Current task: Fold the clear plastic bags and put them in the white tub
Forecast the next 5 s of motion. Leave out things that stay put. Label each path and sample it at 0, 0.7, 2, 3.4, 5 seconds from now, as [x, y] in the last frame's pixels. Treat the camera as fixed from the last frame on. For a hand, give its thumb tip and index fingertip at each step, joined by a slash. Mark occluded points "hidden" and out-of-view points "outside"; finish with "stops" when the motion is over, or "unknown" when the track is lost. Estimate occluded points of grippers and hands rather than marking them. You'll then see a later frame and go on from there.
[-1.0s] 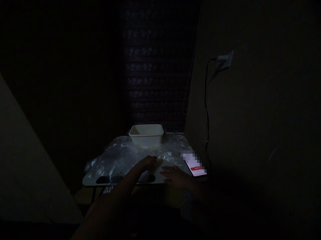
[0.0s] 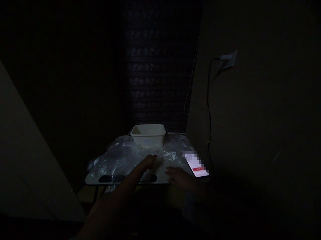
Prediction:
clear plastic bag: [165, 163] [166, 163] [169, 165] stops
right hand: [169, 181]/[164, 174] [170, 182]/[165, 174] [173, 178]/[170, 176] [194, 156]/[194, 157] [182, 155]/[179, 156]

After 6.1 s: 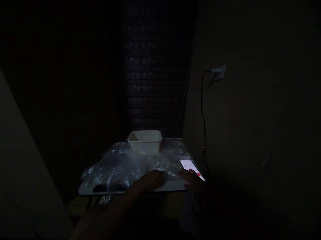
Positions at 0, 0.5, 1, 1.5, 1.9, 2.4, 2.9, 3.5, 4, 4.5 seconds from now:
right hand: [186, 185]/[178, 175] [179, 174]/[179, 176] [177, 172]/[180, 174] [178, 176]/[178, 173] [179, 177]/[178, 174] [180, 178]/[175, 170] [178, 177]/[176, 169] [178, 178]/[176, 168] [165, 179]/[162, 171] [168, 176]/[168, 167]

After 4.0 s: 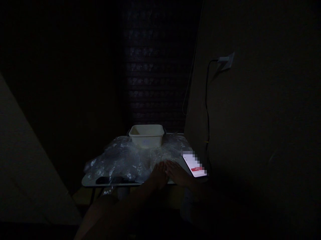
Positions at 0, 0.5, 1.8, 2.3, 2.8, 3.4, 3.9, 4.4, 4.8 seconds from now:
clear plastic bag: [168, 167] [168, 167] [172, 167] [172, 164] [161, 158] [163, 164] [162, 161] [164, 165] [166, 168]
left hand: [169, 174]/[168, 165] [168, 172]/[162, 163] [170, 181]/[173, 175] [167, 167]/[169, 168] [152, 149]/[156, 151] [156, 156]/[157, 156] [153, 157]/[155, 155] [155, 161]/[157, 162] [161, 173]/[162, 164]
right hand: [166, 173]/[164, 165] [170, 169]/[170, 161] [179, 156]/[176, 154] [180, 150]/[176, 150] [173, 155]/[170, 158] [173, 158]/[171, 157] [174, 159]/[172, 155] [177, 161]/[174, 160] [172, 165]/[168, 159]

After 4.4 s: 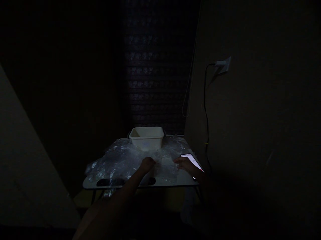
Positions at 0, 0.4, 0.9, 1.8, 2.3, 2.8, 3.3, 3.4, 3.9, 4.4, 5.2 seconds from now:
clear plastic bag: [165, 167] [166, 170] [165, 171] [166, 172] [167, 172] [165, 171] [166, 171] [166, 171] [168, 171] [170, 173] [168, 176]
left hand: [155, 163]/[157, 164] [161, 175]/[162, 166] unknown
right hand: [177, 163]/[174, 162] [172, 167]/[168, 161] [168, 172]/[169, 164] [168, 176]/[168, 167] [174, 172]/[175, 164] unknown

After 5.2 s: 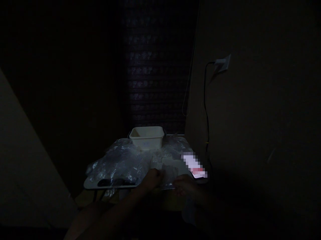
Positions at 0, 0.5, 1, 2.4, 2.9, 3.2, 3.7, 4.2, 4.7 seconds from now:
left hand: [164, 176]/[162, 185] [164, 167]/[167, 168] [167, 170]/[167, 171] [171, 191]/[167, 169] [172, 189]/[171, 173] unknown
right hand: [172, 183]/[173, 185] [173, 177]/[173, 176] [172, 171]/[172, 172] [171, 173]/[167, 165] [167, 179]/[165, 171] [167, 179]/[165, 171] unknown

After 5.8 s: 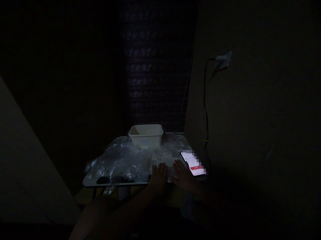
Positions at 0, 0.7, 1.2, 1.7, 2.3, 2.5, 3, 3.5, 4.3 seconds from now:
clear plastic bag: [169, 172] [170, 173] [169, 173] [168, 173] [168, 173] [168, 173] [169, 173] [167, 174] [160, 161]
right hand: [170, 179]/[173, 166] [169, 188]/[170, 167] [171, 190]/[167, 169] [170, 187]/[167, 169] [170, 188]/[167, 169] [170, 188]/[167, 170] [173, 188]/[168, 166] [171, 188]/[165, 172] [163, 161]/[164, 163]

